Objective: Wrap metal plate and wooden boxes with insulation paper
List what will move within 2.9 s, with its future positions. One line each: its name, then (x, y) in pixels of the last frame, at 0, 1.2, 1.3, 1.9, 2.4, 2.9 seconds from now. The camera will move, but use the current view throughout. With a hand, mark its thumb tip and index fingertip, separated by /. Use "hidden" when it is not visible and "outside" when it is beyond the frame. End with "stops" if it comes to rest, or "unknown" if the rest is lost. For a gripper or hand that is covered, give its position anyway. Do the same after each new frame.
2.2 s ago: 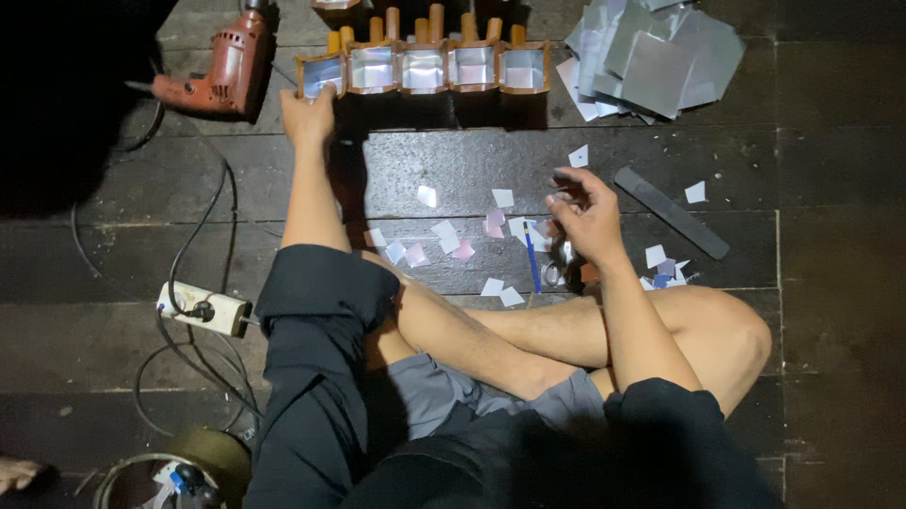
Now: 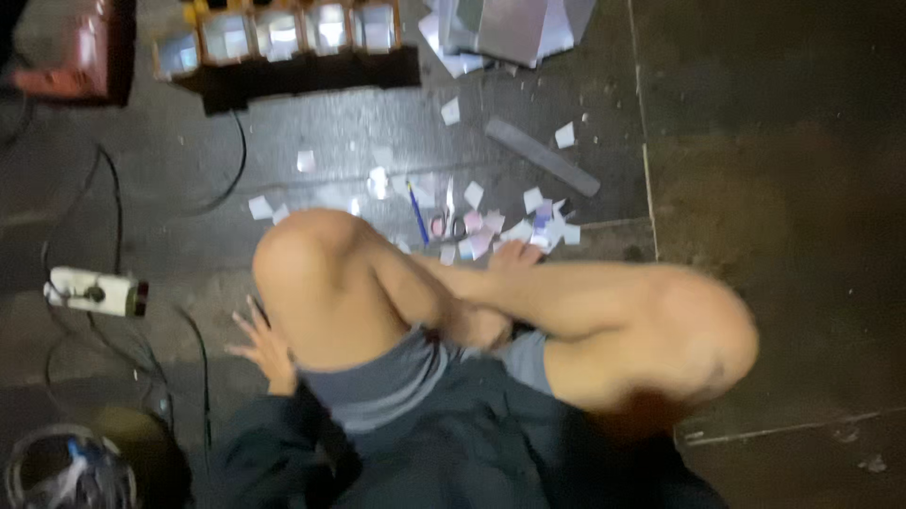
left hand: (295, 326)/(268, 301) (287, 351)/(271, 332) (300, 348)/(280, 332) (302, 264)/(291, 256) (469, 154)/(455, 137) (483, 145)/(464, 129)
right hand: (262, 243)/(377, 234) (555, 178)/(554, 147) (531, 192)/(533, 158) (585, 156)/(594, 127) outside unknown

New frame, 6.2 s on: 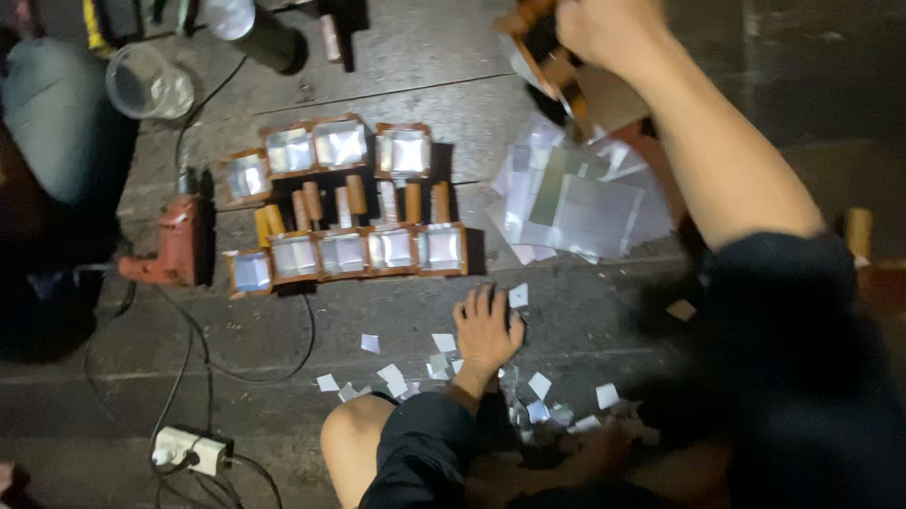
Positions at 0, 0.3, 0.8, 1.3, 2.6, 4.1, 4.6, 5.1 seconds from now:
pair of unlined wooden boxes: hidden (890, 201) (821, 314) (893, 334) (903, 352) stops
unlined wooden box with handle: hidden (788, 290) (777, 377) (850, 375) (746, 424) (613, 381) (624, 387) (624, 379)
blue pen: (470, 392) (470, 392) (470, 392) (470, 392) (478, 420) hidden hidden hidden
small metal offcuts: (481, 389) (481, 389) (481, 389) (481, 389) (485, 406) (545, 431) (516, 437) (552, 449)
left hand: (518, 312)/(505, 289) (509, 311)/(494, 284) (535, 397)/(528, 374) (529, 414)/(521, 387) (442, 383)/(405, 383) (522, 372)/(505, 339) (505, 431)/(492, 394) (521, 421)/(519, 386)

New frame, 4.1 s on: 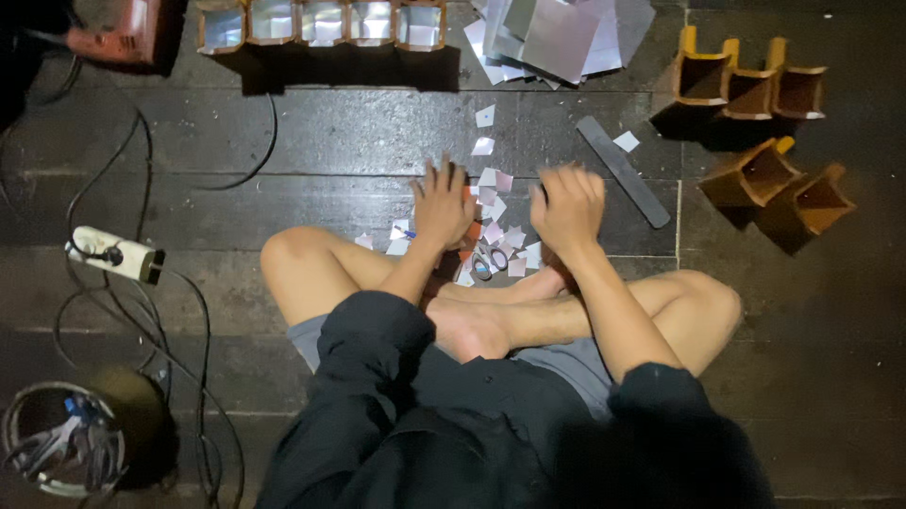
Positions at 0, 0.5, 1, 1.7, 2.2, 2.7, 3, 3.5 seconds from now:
unlined wooden box with handle: (555, 191) (564, 196) (565, 189) (530, 177) (526, 197) (534, 197) (511, 210) (513, 205)
square metal plate: (559, 40) (559, 40) (559, 40) (559, 40) (559, 40) (559, 40) (564, 30) (586, 27)
small metal offcuts: (491, 219) (463, 233) (496, 240) stops
left hand: (474, 201)/(461, 173) (453, 246)/(444, 217) (467, 257)/(469, 219) (452, 266)/(450, 238) (459, 247)/(453, 213) (521, 233)/(517, 166) (497, 242)/(503, 178) (500, 239)/(490, 174)
right hand: (531, 181)/(536, 168) (445, 182)/(455, 149) (532, 237)/(535, 197) (529, 213)/(528, 206) (570, 152)/(586, 135) (567, 78)/(567, 74) (551, 83)/(554, 43) (578, 66)/(581, 57)

